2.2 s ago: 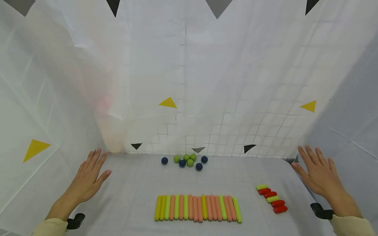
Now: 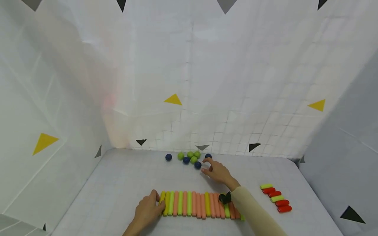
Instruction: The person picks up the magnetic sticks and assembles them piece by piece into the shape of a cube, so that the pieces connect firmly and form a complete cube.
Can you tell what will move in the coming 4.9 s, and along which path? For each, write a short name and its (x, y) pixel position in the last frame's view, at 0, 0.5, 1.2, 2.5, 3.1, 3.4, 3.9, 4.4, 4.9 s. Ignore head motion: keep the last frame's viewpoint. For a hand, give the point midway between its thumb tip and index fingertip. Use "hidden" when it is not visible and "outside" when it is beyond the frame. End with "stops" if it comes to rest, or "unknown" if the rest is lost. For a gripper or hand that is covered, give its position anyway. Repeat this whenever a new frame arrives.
yellow magnetic stick: (162, 199) (162, 200) (161, 200) (168, 184) (176, 178) (178, 179) (176, 178) stops
dark blue magnetic ball: (198, 165) (195, 167) (197, 166) (187, 168) (181, 166) (181, 166) (178, 166) (174, 166) (174, 167)
left hand: (165, 203) (165, 204) (165, 202) (172, 183) (180, 177) (182, 178) (180, 178) (177, 177) (177, 179)
right hand: (205, 166) (201, 169) (200, 167) (192, 167) (186, 165) (186, 165) (186, 166) (183, 185) (181, 194)

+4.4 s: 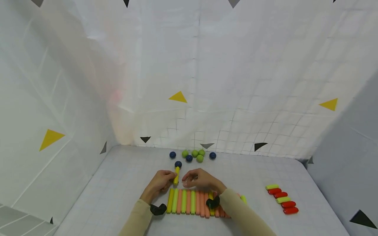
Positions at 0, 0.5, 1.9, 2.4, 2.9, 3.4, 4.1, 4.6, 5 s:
lime green magnetic stick: (184, 202) (184, 202) (193, 167) (190, 167) stops
right hand: (187, 183) (185, 192) (203, 166) (200, 166) (200, 166) (199, 165) (198, 158) (191, 158) (193, 161)

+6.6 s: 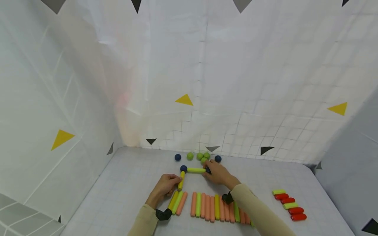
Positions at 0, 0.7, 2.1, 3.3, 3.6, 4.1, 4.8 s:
dark blue magnetic ball: (184, 169) (183, 169) (182, 169) (182, 169) (181, 169) (178, 171) (175, 175)
lime green magnetic stick: (196, 170) (195, 170) (195, 170) (195, 170) (195, 170) (191, 170) (185, 169)
dark blue magnetic ball: (209, 170) (209, 171) (207, 170) (207, 170) (207, 170) (203, 169) (195, 161)
pink magnetic stick: (181, 203) (181, 203) (182, 206) (214, 179) (214, 178) (213, 175) (206, 167)
right hand: (207, 172) (209, 170) (189, 199) (223, 180) (223, 179) (221, 177) (214, 168)

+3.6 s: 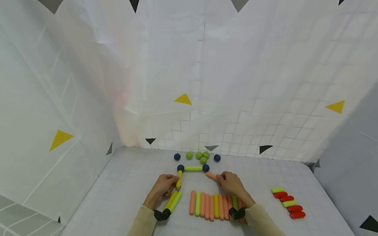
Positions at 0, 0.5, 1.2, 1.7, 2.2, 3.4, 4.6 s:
yellow magnetic stick: (179, 180) (178, 180) (181, 182) (184, 182) (185, 185) stops
dark blue magnetic ball: (181, 168) (178, 170) (174, 174) (174, 175) (175, 175) (174, 176) (174, 179)
lime green magnetic stick: (193, 169) (190, 169) (185, 168) stops
dark blue magnetic ball: (206, 168) (202, 168) (194, 161) (191, 159) stops
pink magnetic stick: (214, 177) (212, 174) (205, 166) (202, 164) stops
dark blue magnetic ball: (217, 158) (217, 158) (217, 158) (217, 158) (217, 157) (212, 165) (212, 166)
left hand: (183, 179) (182, 180) (184, 183) (186, 185) (178, 173) (180, 177) (183, 180)
right hand: (222, 178) (220, 176) (213, 167) (212, 165) (221, 160) (212, 167) (216, 164)

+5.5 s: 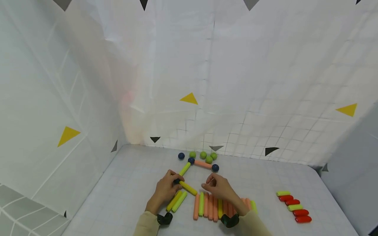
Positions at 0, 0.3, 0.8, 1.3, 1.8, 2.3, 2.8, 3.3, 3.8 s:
pink magnetic stick: (203, 165) (203, 165) (203, 165) (203, 165) (203, 165) (199, 163) (197, 163) stops
pink magnetic stick: (197, 206) (196, 206) (195, 202) (205, 189) (213, 182) (210, 179) (209, 176) stops
right hand: (209, 185) (200, 201) (200, 203) (210, 191) (217, 181) (215, 176) (214, 173) (216, 161) (198, 150)

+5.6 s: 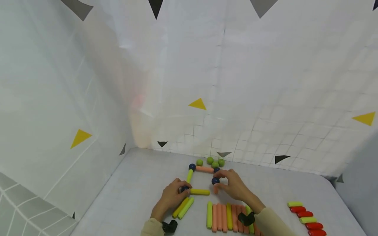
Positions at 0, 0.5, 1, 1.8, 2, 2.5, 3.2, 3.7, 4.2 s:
yellow magnetic stick: hidden (200, 192) (200, 192) (199, 192) (199, 192) (201, 192) (209, 193) (211, 192) (212, 193)
dark blue magnetic ball: hidden (185, 190) (185, 190) (185, 189) (185, 189) (186, 189) (195, 189) stops
lime green magnetic stick: hidden (189, 176) (190, 177) (189, 177) (190, 176) (190, 176) (199, 178) stops
dark blue magnetic ball: (192, 167) (192, 167) (192, 167) (192, 167) (192, 167) (193, 167) (202, 167) stops
pink magnetic stick: (204, 169) (204, 169) (204, 169) (205, 168) (205, 168) (206, 169) (215, 169) stops
dark blue magnetic ball: (217, 170) (217, 170) (217, 170) (217, 170) (217, 170) (218, 170) (227, 171) stops
pink magnetic stick: (216, 186) (216, 186) (216, 186) (216, 179) (217, 178) (217, 178) (226, 180) (227, 180) (228, 182)
dark blue magnetic ball: hidden (216, 191) (214, 194) (213, 193) (213, 192) (214, 193) (223, 193) (225, 193) (227, 195)
yellow magnetic stick: (181, 207) (181, 207) (181, 207) (181, 207) (181, 207) (181, 207) (186, 206) (193, 208) (196, 211)
lime green magnetic stick: (186, 208) (186, 208) (186, 208) (186, 208) (186, 208) (186, 208) (188, 210) (192, 218) (194, 224)

